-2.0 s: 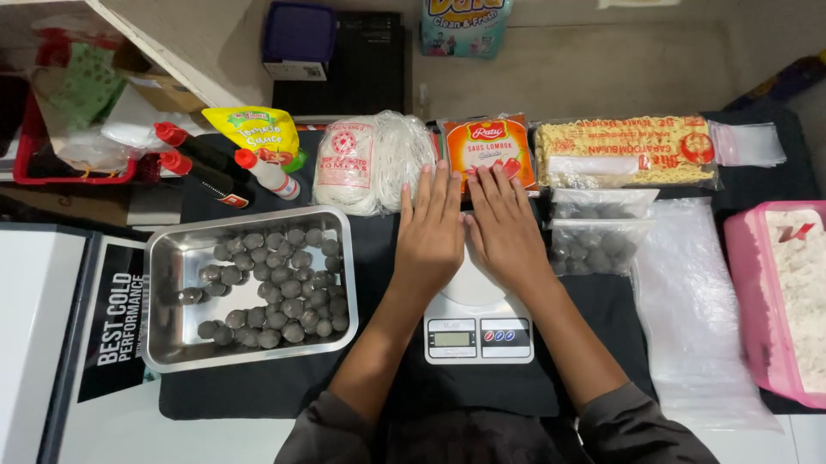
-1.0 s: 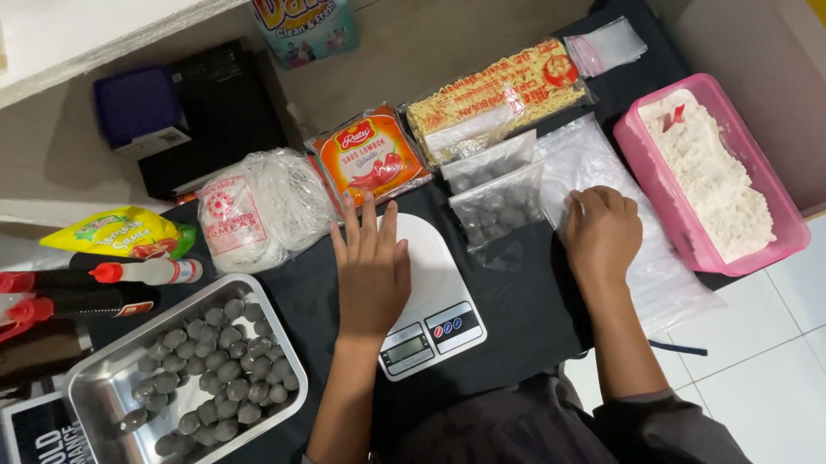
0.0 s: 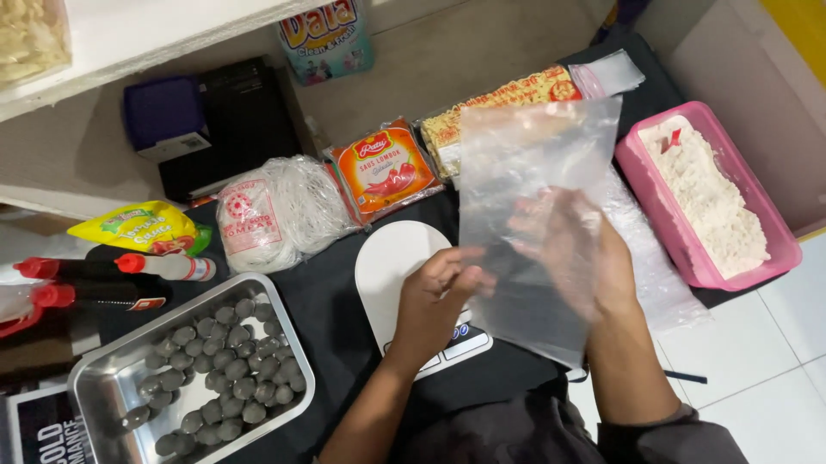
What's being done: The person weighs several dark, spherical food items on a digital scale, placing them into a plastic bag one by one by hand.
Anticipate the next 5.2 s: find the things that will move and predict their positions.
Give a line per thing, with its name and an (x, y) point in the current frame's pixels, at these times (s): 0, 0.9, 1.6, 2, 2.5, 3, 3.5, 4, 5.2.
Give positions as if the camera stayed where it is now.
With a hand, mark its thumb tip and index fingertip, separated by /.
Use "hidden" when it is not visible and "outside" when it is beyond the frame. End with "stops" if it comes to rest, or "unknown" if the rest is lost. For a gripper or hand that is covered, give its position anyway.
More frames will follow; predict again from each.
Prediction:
clear plastic bag: (536, 226) (396, 222) (388, 228) (386, 225) (385, 238) (386, 240) (391, 232) (386, 225) (389, 205)
left hand: (479, 272)/(484, 251) (360, 254)/(333, 222) (358, 265)/(331, 235) (352, 262)/(330, 233) (350, 269)/(331, 239) (352, 267)/(334, 238) (349, 264)/(329, 229) (352, 260)/(330, 229) (367, 267)/(366, 276)
right hand: (588, 197)/(563, 190) (428, 219)/(431, 173) (430, 228)/(428, 190) (425, 230)/(422, 195) (417, 238)/(409, 208) (418, 239)/(410, 210) (434, 222)/(451, 179) (410, 296)/(402, 293) (432, 253)/(440, 242)

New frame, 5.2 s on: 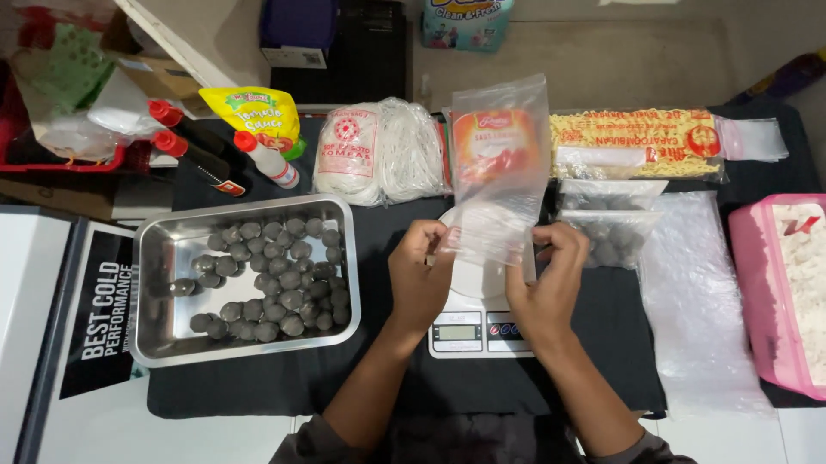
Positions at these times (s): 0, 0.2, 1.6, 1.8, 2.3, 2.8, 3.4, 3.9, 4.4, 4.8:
clear plastic bag: (494, 180) (487, 180) (468, 192) (466, 192) (465, 190) (467, 191) (492, 208) (492, 215) (518, 199) (495, 222)
left hand: (458, 230)/(451, 239) (463, 236)/(459, 235) (444, 247)/(427, 224) (451, 233)/(436, 222) (436, 232)/(449, 211) (444, 236)/(442, 248) (458, 253)/(467, 246) (471, 253)/(478, 252) (468, 257)/(485, 265) (464, 267)/(491, 261)
right hand: (524, 242)/(540, 233) (493, 251)/(487, 241) (514, 238)/(541, 211) (502, 236)/(521, 214) (518, 222)/(508, 220) (517, 233)/(522, 236) (527, 219)/(552, 170) (547, 213)/(548, 167) (565, 221)/(549, 205) (523, 197)/(510, 197)

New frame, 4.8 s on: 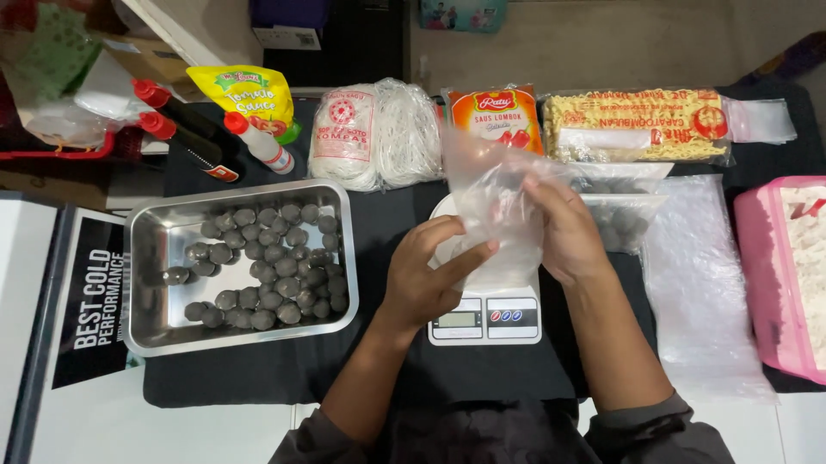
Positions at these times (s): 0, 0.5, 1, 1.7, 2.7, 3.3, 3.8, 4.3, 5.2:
clear plastic bag: (497, 206) (457, 155) (474, 162) (468, 164) (471, 232) (472, 199) (470, 192) (456, 190) (462, 147)
left hand: (465, 252)/(493, 246) (409, 217)/(411, 186) (455, 221)/(454, 201) (454, 217)/(444, 208) (448, 254)/(440, 271) (476, 236)/(458, 232) (464, 235)/(478, 229) (421, 224)/(433, 186) (417, 225)/(427, 194)
right hand: (526, 180)/(512, 180) (495, 232)/(524, 181) (499, 220)/(525, 196) (512, 205)/(522, 191) (527, 233)/(517, 244) (489, 249)/(515, 208) (516, 228)/(536, 218) (464, 265)/(511, 204) (491, 250)/(518, 202)

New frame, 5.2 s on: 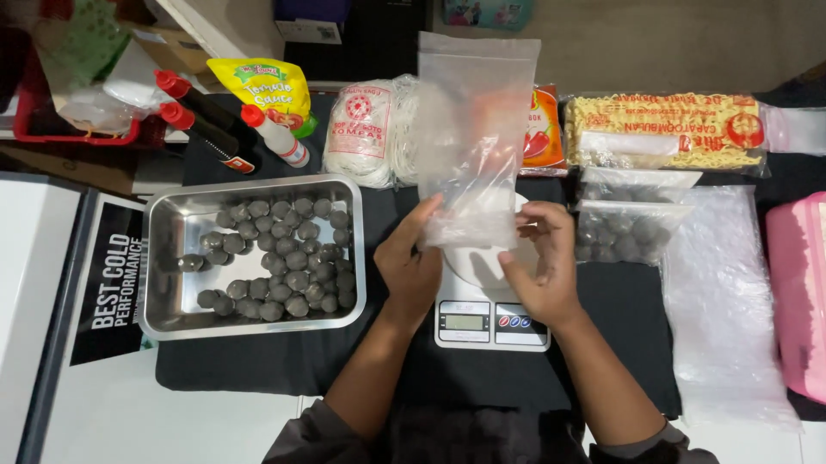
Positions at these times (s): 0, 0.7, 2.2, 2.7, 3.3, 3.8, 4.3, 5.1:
clear plastic bag: (474, 148) (484, 180) (491, 249) (501, 212) (500, 208) (507, 199) (506, 196) (495, 248)
left hand: (424, 226)/(435, 195) (459, 227)/(448, 220) (465, 252)/(464, 266) (473, 245)/(479, 226) (468, 232)/(475, 229) (457, 229)/(465, 237) (454, 226)/(450, 216) (467, 251)/(469, 261)
right hand: (499, 255)/(530, 207) (531, 230)/(548, 228) (539, 245)/(527, 255) (527, 233)/(547, 228) (530, 223)/(554, 232) (544, 225)/(553, 250) (535, 224)/(549, 231) (547, 226)/(536, 238)

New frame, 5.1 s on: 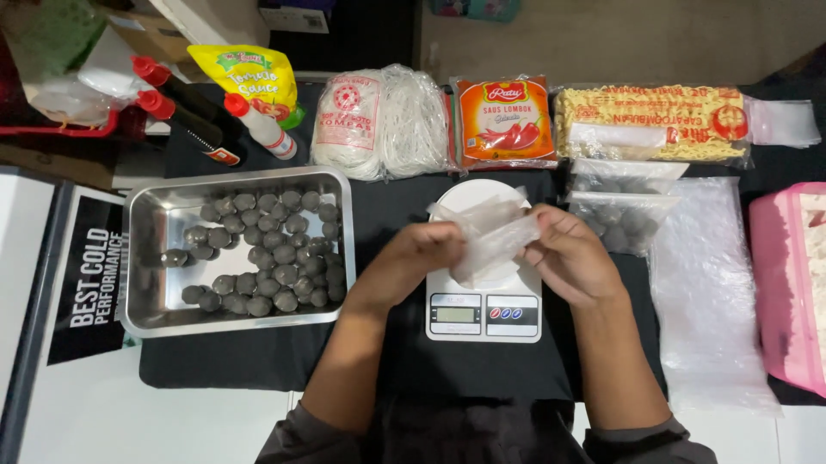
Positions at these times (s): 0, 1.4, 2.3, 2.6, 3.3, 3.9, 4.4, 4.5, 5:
clear plastic bag: (488, 238) (495, 207) (501, 209) (493, 217) (493, 215) (497, 209) (481, 211) stops
left hand: (459, 241)/(461, 251) (466, 222)/(456, 193) (451, 214)/(453, 176) (467, 227)/(465, 186) (457, 218)/(444, 216) (462, 223)/(450, 213) (432, 216)/(455, 195) (430, 214)/(453, 191) (463, 227)/(451, 210)
right hand: (540, 215)/(528, 228) (529, 221)/(544, 214) (535, 210)/(552, 236) (523, 223)/(539, 240) (511, 228)/(539, 237) (517, 226)/(534, 243) (506, 227)/(515, 225) (502, 228)/(521, 223) (508, 229)/(529, 228)

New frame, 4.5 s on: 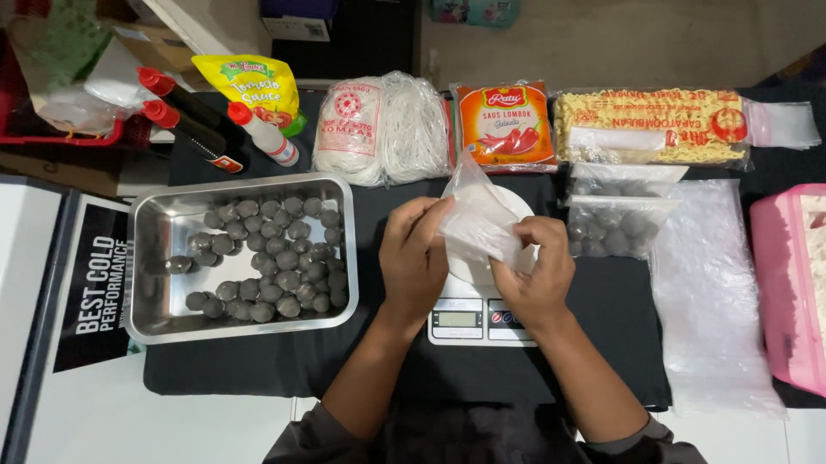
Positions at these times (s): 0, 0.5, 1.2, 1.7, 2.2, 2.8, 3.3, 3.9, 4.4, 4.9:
clear plastic bag: (479, 217) (482, 219) (484, 199) (479, 202) (470, 250) (483, 237) (495, 234) (480, 222) (490, 228) (453, 217)
left hand: (427, 222)/(450, 199) (461, 235)/(448, 218) (445, 218)/(438, 201) (445, 219)/(441, 213) (441, 226)/(445, 230) (471, 248)/(453, 247) (468, 221)/(459, 203) (436, 222)/(448, 213) (489, 253)/(494, 237) (492, 245)/(472, 221)
right hand: (500, 235)/(518, 230) (506, 236)/(526, 235) (512, 225)/(526, 217) (497, 233)/(498, 230) (509, 249)/(505, 260) (497, 245)/(515, 239) (514, 221)/(533, 204) (516, 222)/(510, 221) (514, 236)/(531, 230) (490, 235)/(486, 226)

